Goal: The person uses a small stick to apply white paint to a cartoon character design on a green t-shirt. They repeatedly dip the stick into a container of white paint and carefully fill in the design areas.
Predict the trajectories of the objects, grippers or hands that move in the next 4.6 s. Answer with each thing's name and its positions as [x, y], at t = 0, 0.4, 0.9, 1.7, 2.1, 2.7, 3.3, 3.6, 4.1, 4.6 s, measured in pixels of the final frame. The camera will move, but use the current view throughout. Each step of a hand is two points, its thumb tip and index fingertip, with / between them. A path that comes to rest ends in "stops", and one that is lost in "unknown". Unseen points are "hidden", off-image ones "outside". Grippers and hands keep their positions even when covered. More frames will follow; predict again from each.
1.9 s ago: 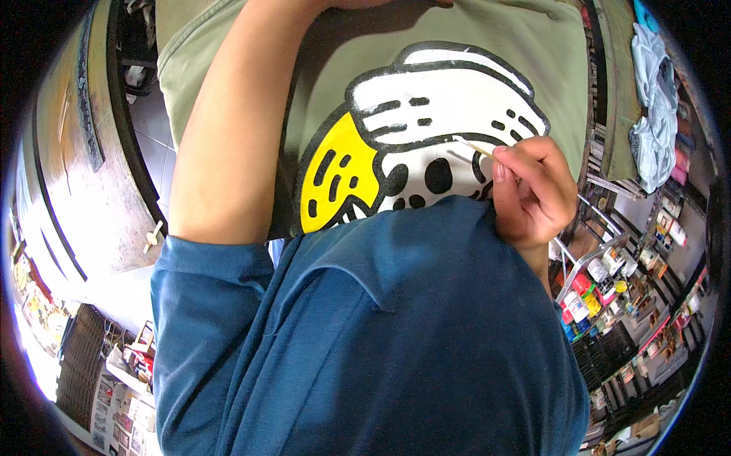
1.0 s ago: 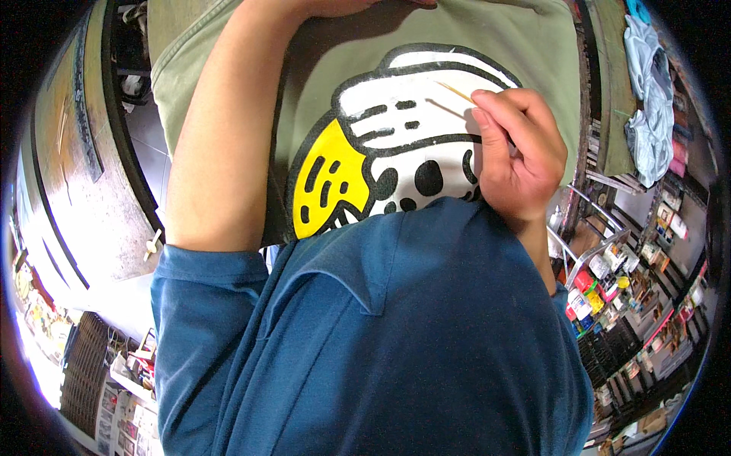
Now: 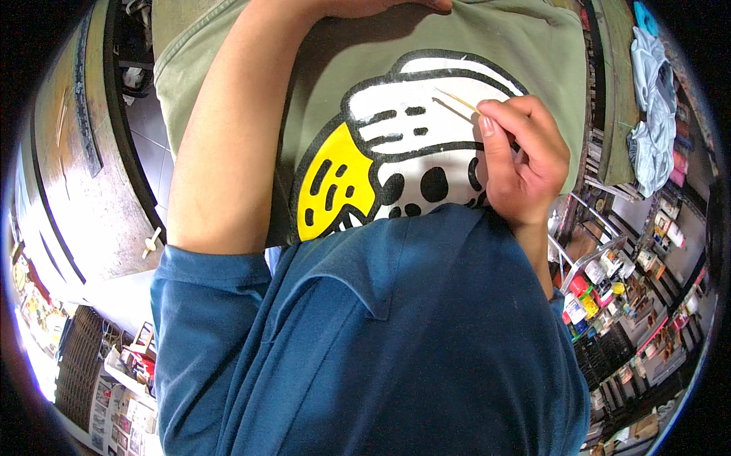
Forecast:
small wooden stick with white tip: [461, 101] [480, 93] [454, 84] [438, 88] [443, 86] [443, 87] [443, 89] [437, 90] [436, 88] [445, 89]
right hand: [479, 116]/[478, 103] [493, 114]/[493, 100] [469, 109]/[469, 96] [457, 112]/[455, 96] [462, 107]/[458, 92] [459, 109]/[459, 98] [460, 109]/[457, 96] [458, 108]/[451, 95] [455, 110]/[453, 97] [459, 113]/[461, 102]

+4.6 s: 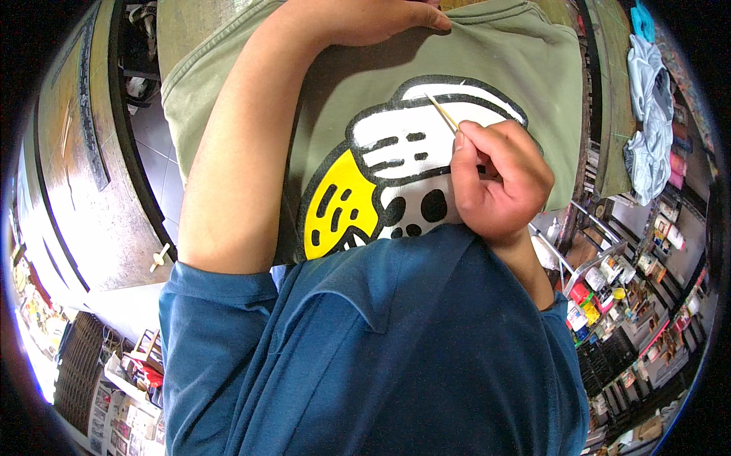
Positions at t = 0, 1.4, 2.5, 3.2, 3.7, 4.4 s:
small wooden stick with white tip: [444, 113] [442, 110] [434, 113] [451, 108] [462, 94] [557, 99]
right hand: [458, 137]/[460, 127] [459, 131]/[455, 119] [449, 138]/[449, 126] [463, 128]/[462, 117] [479, 121]/[476, 103] [545, 112]/[529, 103]

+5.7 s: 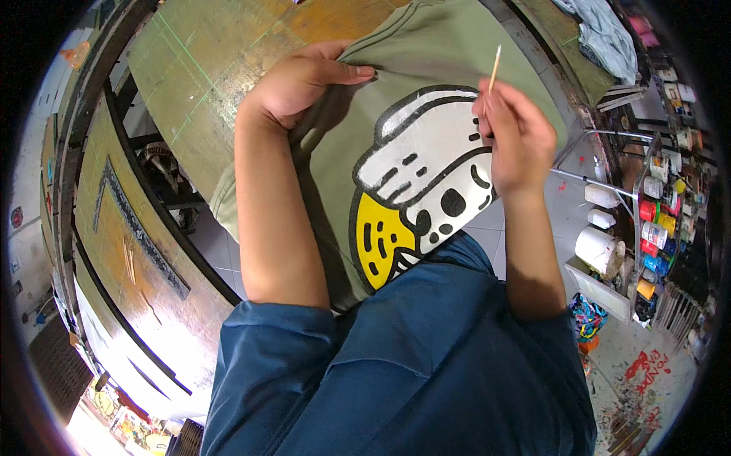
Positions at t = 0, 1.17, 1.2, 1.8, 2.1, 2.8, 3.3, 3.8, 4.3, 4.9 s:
small wooden stick with white tip: [493, 72] [412, 150] [413, 149] [417, 141] [409, 146] [431, 120] [418, 137] [419, 136] stops
left hand: [368, 73]/[382, 57] [368, 72]/[380, 57] [368, 71]/[379, 56] [348, 67]/[362, 49] [372, 65]/[385, 52] [375, 65]/[388, 51] [377, 63]/[389, 52] [358, 62]/[372, 48] stops
right hand: [481, 101]/[473, 85] [426, 167]/[421, 153] [426, 167]/[421, 153] [429, 159]/[422, 146] [424, 163]/[419, 148] [432, 137]/[431, 119] [443, 142]/[428, 125] stops

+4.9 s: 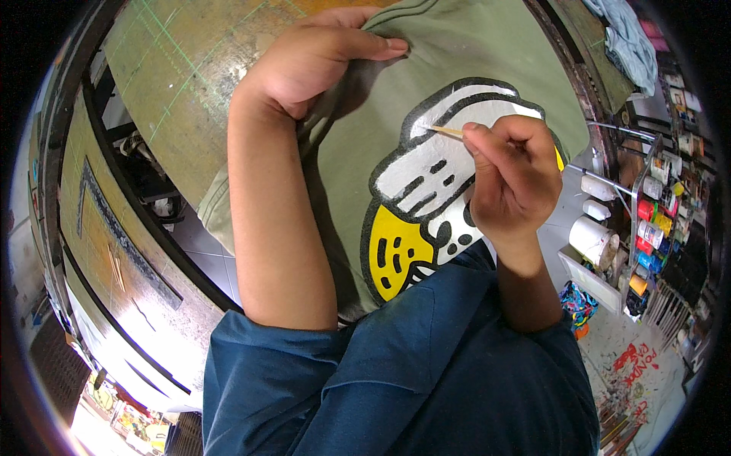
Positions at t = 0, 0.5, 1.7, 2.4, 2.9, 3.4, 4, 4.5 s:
left hand: [368, 43]/[382, 29] [385, 45]/[400, 30] [397, 48]/[413, 33] [396, 49]/[411, 38] [394, 49]/[410, 34] [392, 48]/[408, 38] [398, 48]/[414, 40] [398, 49]/[416, 39]

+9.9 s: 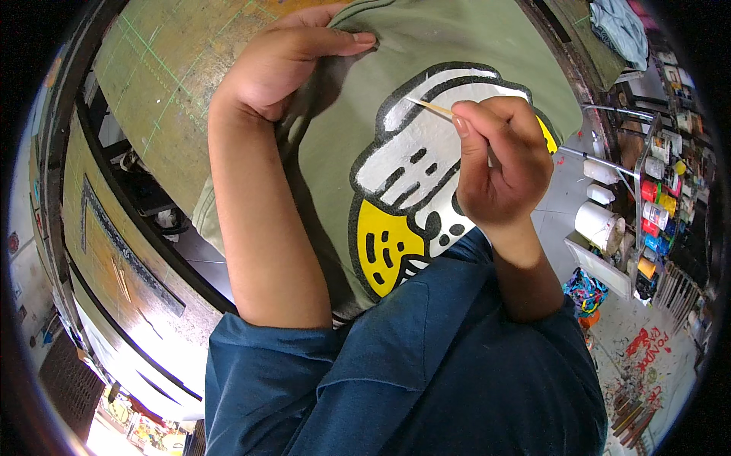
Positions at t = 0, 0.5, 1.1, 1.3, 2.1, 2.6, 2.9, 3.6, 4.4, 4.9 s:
small wooden stick with white tip: [434, 107] [426, 114] [433, 111] [423, 129] [434, 113] [435, 115] [435, 114] [428, 112] [474, 97] [466, 96]
left hand: [334, 39]/[349, 22] [333, 40]/[349, 20] [332, 39]/[345, 19] [332, 39]/[344, 20] [332, 39]/[346, 20] [337, 39]/[355, 19] [336, 41]/[352, 19] [358, 44]/[373, 26] [376, 46]/[392, 33] [382, 39]/[396, 35]
right hand: [454, 119]/[451, 110] [451, 125]/[448, 112] [455, 121]/[450, 113] [449, 128]/[442, 121] [462, 116]/[456, 109] [463, 121]/[457, 114] [464, 120]/[457, 113] [453, 119]/[446, 111] [481, 99]/[472, 82] [475, 89]/[465, 75]

